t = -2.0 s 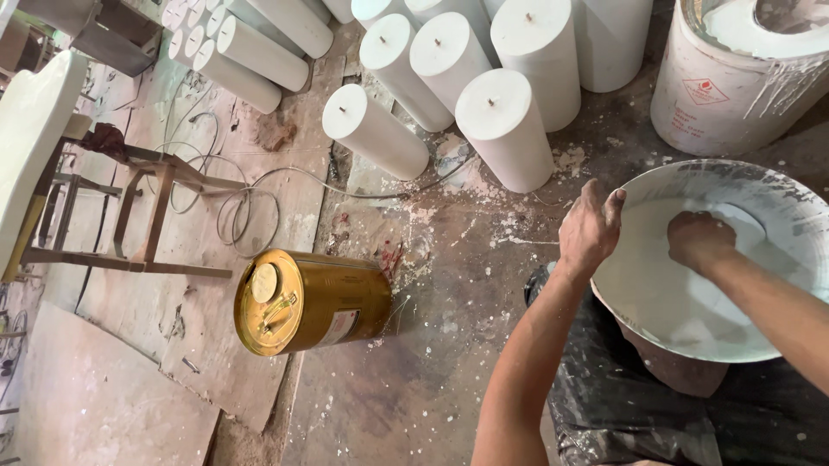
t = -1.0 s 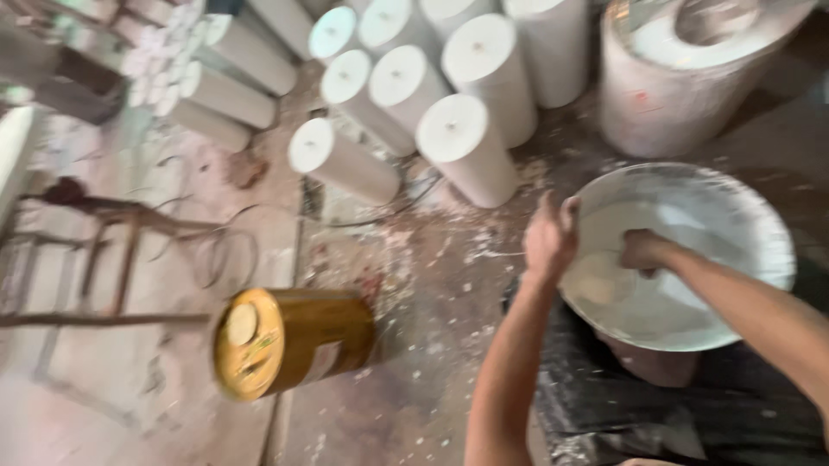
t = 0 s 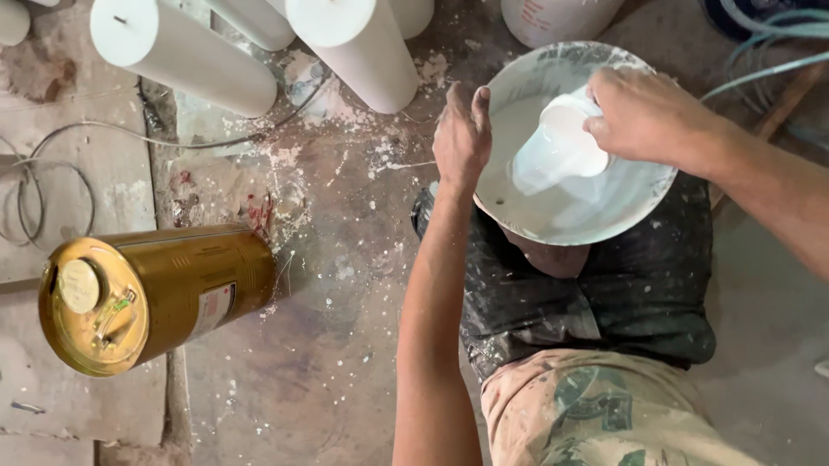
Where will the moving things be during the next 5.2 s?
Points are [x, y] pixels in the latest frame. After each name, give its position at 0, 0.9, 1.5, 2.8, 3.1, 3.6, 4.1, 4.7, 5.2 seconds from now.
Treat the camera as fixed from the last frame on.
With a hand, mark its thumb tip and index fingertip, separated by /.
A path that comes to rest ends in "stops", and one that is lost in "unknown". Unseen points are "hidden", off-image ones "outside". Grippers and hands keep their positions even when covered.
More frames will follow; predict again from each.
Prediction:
white plastic pitcher: [575, 135] [570, 116] hidden [569, 144] [611, 113] [613, 77] [582, 120] [553, 126] [497, 157]
open paint-streaked white bucket: [575, 142] [575, 147] [555, 152] [572, 145] [572, 145] [566, 146] [559, 143] [565, 151] [570, 152]
right hand: [588, 124]/[601, 96] [531, 145]/[528, 139] [511, 152]/[509, 146] [597, 136]/[596, 101] [624, 109]/[630, 67] [590, 126]/[592, 110] [556, 148]/[547, 134] [521, 136]/[520, 131] [494, 154]/[504, 140]

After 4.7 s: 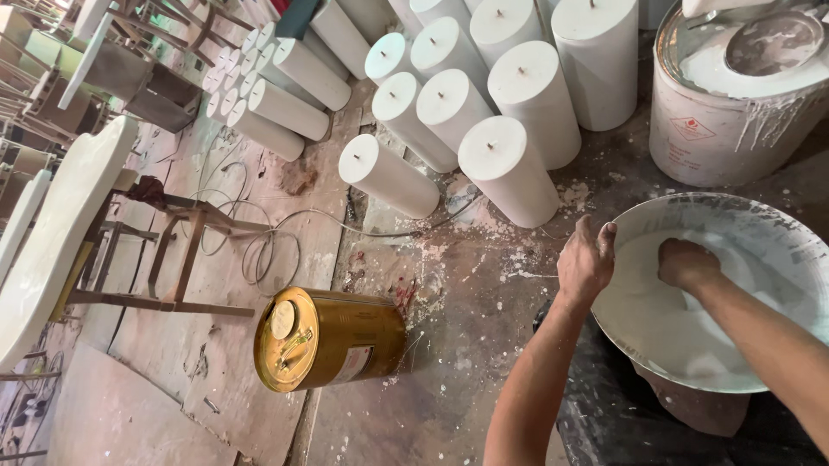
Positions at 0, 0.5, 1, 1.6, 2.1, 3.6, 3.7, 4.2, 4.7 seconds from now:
white plastic pitcher: [706, 263] [634, 285] [634, 305] [715, 271] [761, 237] hidden hidden [623, 321] [673, 292]
left hand: [610, 224]/[583, 216] [611, 227]/[584, 217] [606, 230]/[582, 215] [600, 228]/[580, 216] [602, 228]/[580, 216] [601, 235]/[577, 223] [599, 235]/[577, 224] [597, 235]/[574, 224] [591, 231]/[575, 219]
right hand: [664, 267]/[663, 262] [630, 281]/[644, 269] [655, 296]/[648, 281] [759, 272]/[763, 232] [750, 278]/[761, 242] [637, 304]/[636, 281] [631, 310]/[632, 285] [644, 312]/[643, 299] [718, 294]/[713, 259]

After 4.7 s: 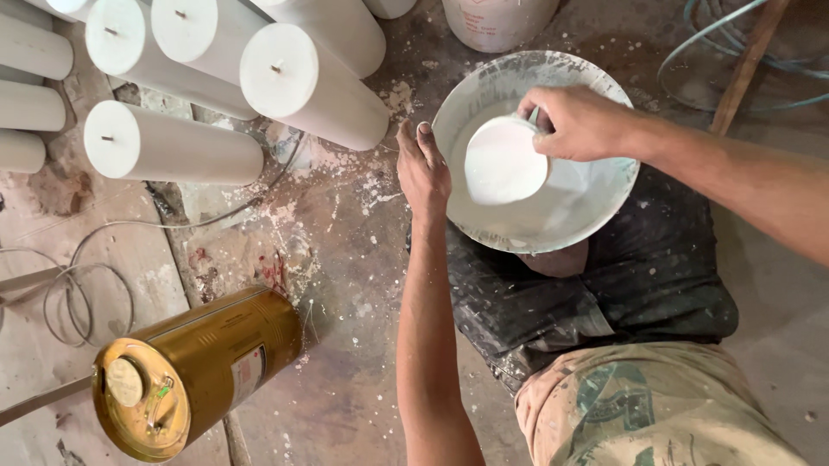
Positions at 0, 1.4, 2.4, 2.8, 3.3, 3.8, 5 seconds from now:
white plastic pitcher: [508, 158] [532, 127] [489, 173] [475, 187] [507, 180] [551, 111] [544, 119]
right hand: [541, 146]/[529, 114] [522, 173]/[500, 151] [483, 167]/[493, 136] [492, 174]/[495, 177] [533, 164]/[522, 143] [555, 122]/[550, 86] [523, 156]/[513, 139]

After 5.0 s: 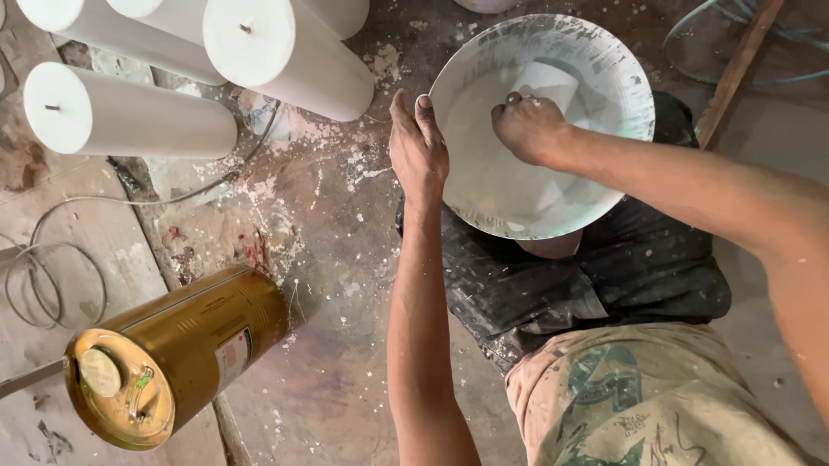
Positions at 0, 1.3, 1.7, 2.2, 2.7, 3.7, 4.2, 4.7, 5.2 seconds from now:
white plastic pitcher: [544, 91] [472, 150] [508, 131] [542, 79] [565, 43] [542, 93] [503, 115] [465, 136] [527, 103]
right hand: [520, 130]/[510, 111] [492, 139]/[490, 125] [538, 120]/[531, 87] [562, 58]/[554, 27] [539, 117]/[525, 75] [506, 126]/[507, 115] [479, 130]/[491, 110] [493, 126]/[489, 117] [545, 96]/[555, 77]

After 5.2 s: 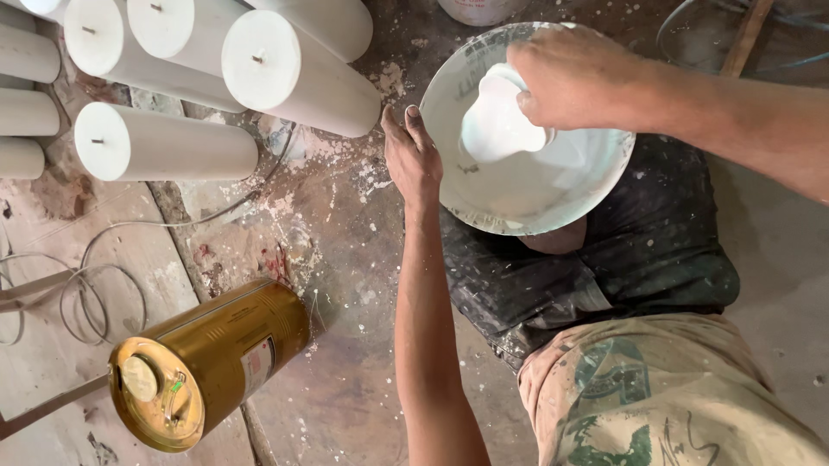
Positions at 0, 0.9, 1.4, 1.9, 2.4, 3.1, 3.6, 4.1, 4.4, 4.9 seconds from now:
white plastic pitcher: [516, 104] [510, 91] [510, 140] [480, 169] [501, 130] [517, 138] [469, 113] [467, 103] [482, 111] [469, 124]
open paint-streaked white bucket: [528, 129] [514, 131] [510, 138] [506, 146] [509, 147] [506, 147] [505, 140] [505, 137] [506, 136] [511, 131]
left hand: [410, 108]/[385, 106] [417, 120]/[388, 102] [494, 172]/[494, 155] [475, 165]/[462, 155] [518, 142]/[502, 145] [503, 138]/[493, 148] [487, 117]/[464, 118] [511, 136]/[488, 132] [517, 143]/[501, 135] [505, 117]/[484, 102]
right hand: [532, 96]/[541, 77] [500, 165]/[472, 122] [520, 165]/[483, 121] [521, 115]/[554, 31] [539, 107]/[579, 25] [545, 90]/[588, 20] [562, 76]/[605, 10] [566, 72]/[603, 7] [563, 73]/[599, 8] [558, 75]/[587, 7]

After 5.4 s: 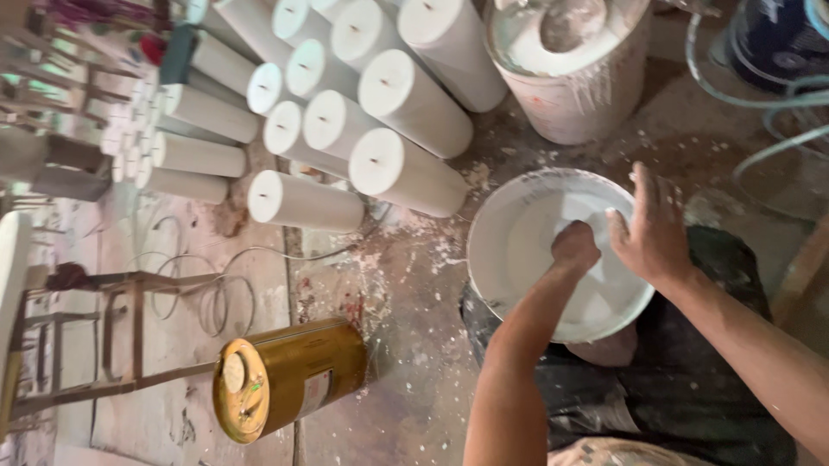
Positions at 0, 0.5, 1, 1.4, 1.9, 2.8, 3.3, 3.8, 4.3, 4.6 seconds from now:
white plastic pitcher: [583, 227] [604, 269] [531, 245] [504, 224] [531, 228] [561, 251] [591, 288] [536, 252] [513, 220] [528, 227]
left hand: [601, 248]/[586, 228] [588, 262]/[578, 265] [538, 248]/[520, 243] [539, 250]/[521, 241] [567, 266]/[551, 255] [580, 270]/[579, 256] [574, 278]/[566, 270] [529, 266]/[518, 250] [527, 270]/[517, 257] [545, 276]/[537, 265]
right hand: [610, 212]/[639, 162] [614, 218]/[645, 168] [617, 214]/[650, 164] [618, 214]/[652, 165] [618, 217]/[653, 167] [614, 225]/[650, 172] [615, 222]/[650, 169] [616, 215]/[654, 167] stops

